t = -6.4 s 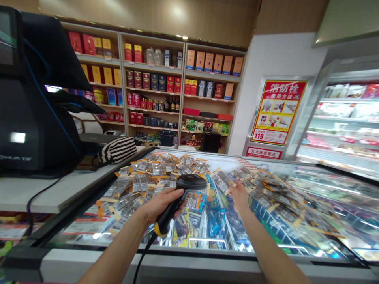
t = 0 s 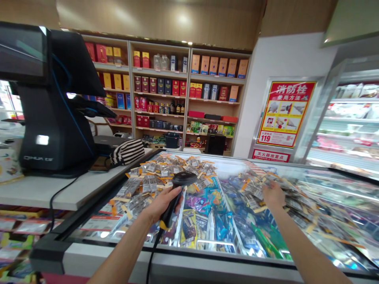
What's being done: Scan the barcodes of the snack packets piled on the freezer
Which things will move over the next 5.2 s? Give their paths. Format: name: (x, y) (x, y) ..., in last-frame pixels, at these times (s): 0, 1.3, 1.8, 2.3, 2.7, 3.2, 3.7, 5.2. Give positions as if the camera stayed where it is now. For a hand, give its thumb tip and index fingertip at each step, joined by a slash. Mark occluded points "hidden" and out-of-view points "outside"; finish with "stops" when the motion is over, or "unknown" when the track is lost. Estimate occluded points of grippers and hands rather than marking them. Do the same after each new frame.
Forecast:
black and yellow barcode scanner: (179, 189) (188, 189) (187, 192) (180, 189) (175, 188) (173, 188) (189, 194) (160, 187)
clear snack packet with orange ends: hidden (228, 182) (228, 181) (253, 181) hidden hidden hidden hidden
clear snack packet with orange ends: hidden hidden hidden hidden hidden (210, 175) (227, 183) hidden
left hand: (181, 188)/(181, 200) (188, 188)/(189, 196) (189, 191)/(189, 198) (184, 188)/(184, 198) (177, 188)/(178, 197) (176, 188)/(174, 197) (190, 194)/(189, 203) (162, 188)/(163, 195)
right hand: (264, 185)/(267, 181) (235, 182)/(237, 182) (237, 182)/(238, 182) (264, 183)/(265, 182) (234, 175)/(237, 173) (220, 175)/(218, 175) (238, 181)/(234, 178) (198, 173)/(201, 173)

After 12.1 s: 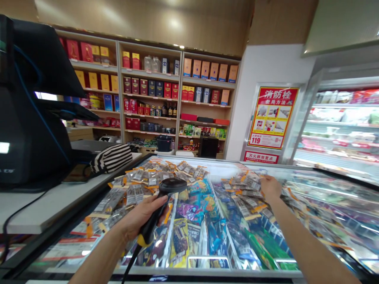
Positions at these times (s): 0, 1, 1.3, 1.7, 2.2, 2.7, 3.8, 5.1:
black and yellow barcode scanner: (165, 198) (154, 195) (158, 196) (162, 202) (175, 209) (167, 204) (154, 206) (170, 207)
clear snack packet with orange ends: hidden (198, 174) (189, 182) (211, 185) (221, 188) (261, 182) hidden hidden
clear snack packet with orange ends: hidden hidden hidden hidden hidden hidden (198, 188) (219, 187)
left hand: (169, 197)/(167, 208) (156, 194)/(156, 203) (160, 195)/(159, 206) (165, 201)/(163, 212) (178, 212)/(177, 219) (171, 202)/(169, 212) (158, 204)/(157, 214) (173, 208)/(173, 214)

